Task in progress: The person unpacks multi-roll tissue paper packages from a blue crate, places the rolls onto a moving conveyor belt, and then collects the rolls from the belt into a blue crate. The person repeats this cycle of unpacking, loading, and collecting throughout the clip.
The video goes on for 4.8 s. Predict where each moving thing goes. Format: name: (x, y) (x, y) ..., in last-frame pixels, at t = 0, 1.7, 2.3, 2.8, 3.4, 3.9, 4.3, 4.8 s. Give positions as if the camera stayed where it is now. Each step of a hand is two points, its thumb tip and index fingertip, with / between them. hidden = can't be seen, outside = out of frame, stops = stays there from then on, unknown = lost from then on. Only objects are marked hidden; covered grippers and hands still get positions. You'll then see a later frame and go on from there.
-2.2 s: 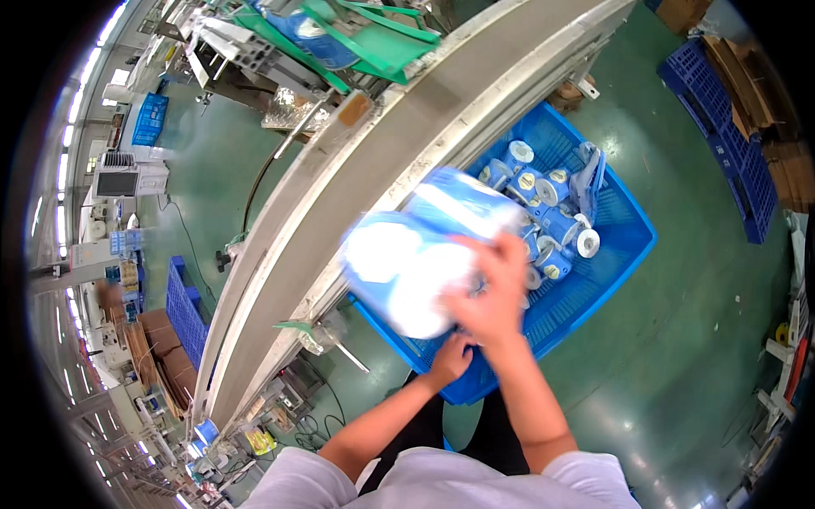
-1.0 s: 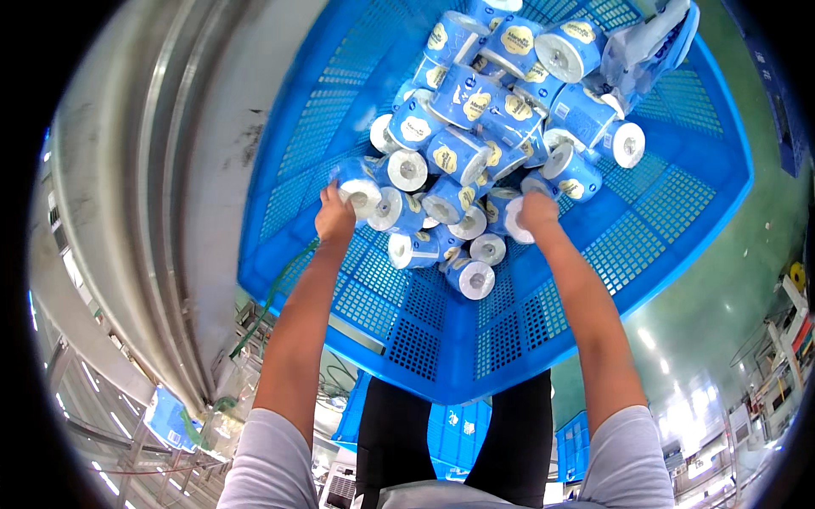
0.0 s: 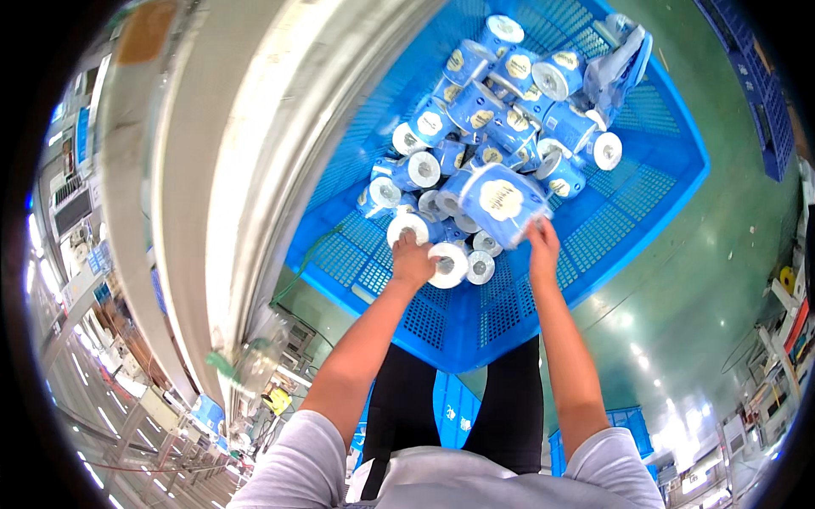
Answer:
pair of blue-wrapped tissue rolls: (429, 249) (185, 386) hidden hidden hidden hidden hidden hidden
pair of blue-wrapped tissue rolls: hidden (422, 224) (401, 226) (393, 219) (303, 333) (173, 344) (182, 391) (182, 391)
pair of blue-wrapped tissue rolls: hidden (474, 268) (484, 220) (500, 195) (591, 270) (177, 267) (191, 363) (191, 363)
left hand: (438, 258)/(431, 245) (422, 231)/(434, 214) (402, 227)/(403, 211) (398, 229)/(393, 215) (290, 412)/(242, 391) (160, 375)/(143, 375) (436, 320)/(429, 300) (427, 172)/(401, 158)
right hand: (529, 223)/(533, 215) (471, 259)/(461, 254) (484, 236)/(455, 219) (498, 209)/(493, 196) (630, 345)/(656, 274) (148, 347)/(119, 312) (471, 249)/(485, 235) (551, 168)/(569, 169)

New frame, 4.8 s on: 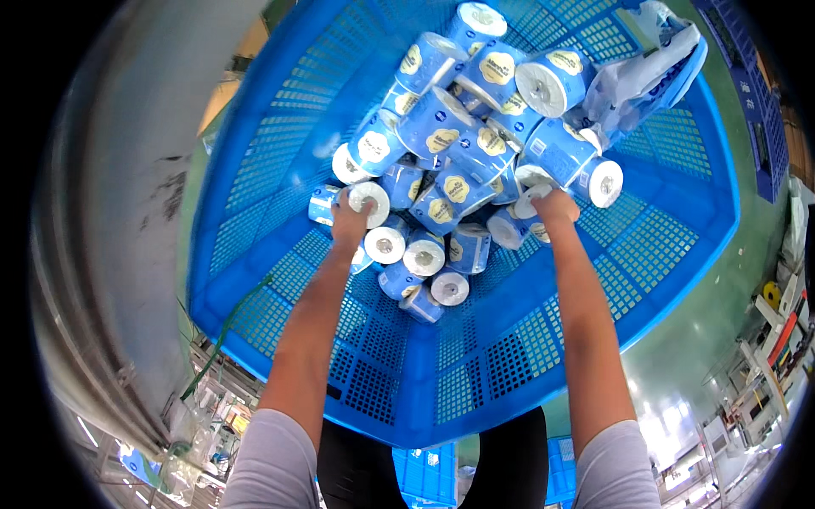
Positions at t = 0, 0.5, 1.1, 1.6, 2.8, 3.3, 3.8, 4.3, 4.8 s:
pair of blue-wrapped tissue rolls: (365, 205) (378, 209) (390, 252) (153, 505) (124, 461) hidden hidden hidden hidden
pair of blue-wrapped tissue rolls: (540, 207) (500, 174) (513, 195) hidden (139, 470) hidden hidden hidden hidden
pair of blue-wrapped tissue rolls: (405, 249) (405, 249) hidden hidden (403, 248) (409, 249) (401, 247) (396, 309) (113, 423)
pair of blue-wrapped tissue rolls: (461, 266) (461, 266) (461, 266) hidden (455, 267) (461, 265) (462, 261) (496, 258) hidden
left hand: (374, 206)/(343, 189) (369, 208)/(375, 187) (398, 267)/(392, 239) unknown
right hand: (530, 201)/(551, 200) (525, 185)/(511, 182) (534, 232)/(530, 229) unknown

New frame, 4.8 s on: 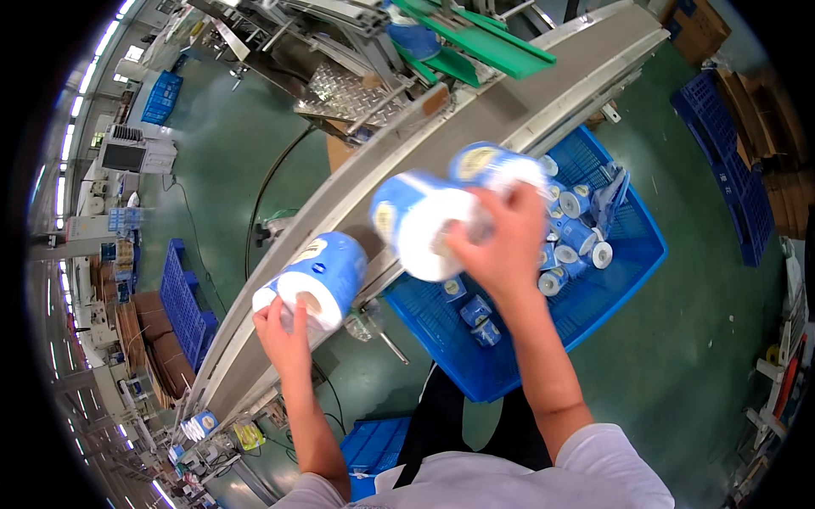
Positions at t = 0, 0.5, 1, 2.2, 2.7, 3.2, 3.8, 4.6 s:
pair of blue-wrapped tissue rolls: (312, 280) (250, 329) (250, 329) hidden hidden hidden hidden hidden
pair of blue-wrapped tissue rolls: (458, 204) (329, 287) (329, 287) hidden hidden hidden hidden hidden
pair of blue-wrapped tissue rolls: hidden hidden hidden (533, 186) (525, 262) (304, 279) (249, 337) hidden
pair of blue-wrapped tissue rolls: hidden hidden hidden (571, 191) (588, 241) (416, 183) (298, 293) hidden
left hand: (301, 303)/(283, 295) (316, 340)/(291, 324) (509, 256)/(521, 238) (533, 200)/(534, 204) (507, 283)/(498, 272) (308, 304)/(292, 301) (418, 368)/(416, 361) (508, 295)/(503, 265)
right hand: (464, 230)/(481, 199) (412, 295)/(410, 272) (579, 248)/(569, 232) (577, 208)/(575, 206) (604, 257)/(602, 249) (408, 215)/(419, 180) (462, 311)/(459, 301) (528, 273)/(523, 259)

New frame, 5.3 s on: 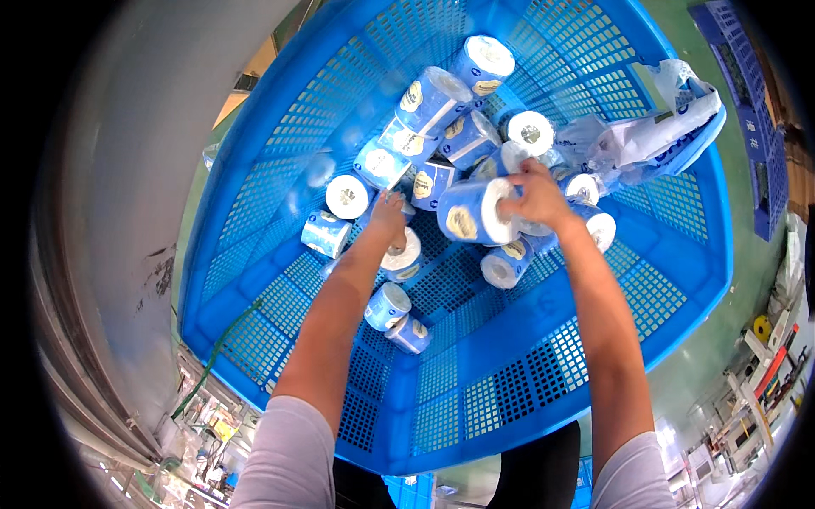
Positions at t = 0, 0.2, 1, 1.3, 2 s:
pair of blue-wrapped tissue rolls: (395, 238) (386, 257) (110, 411) (102, 429) (101, 454)
pair of blue-wrapped tissue rolls: (488, 197) (484, 211) (109, 309) (112, 315) (116, 465)
left hand: (398, 239)/(399, 223) (396, 272)/(396, 252) unknown
right hand: (504, 207)/(507, 185) (500, 238)/(495, 208) unknown

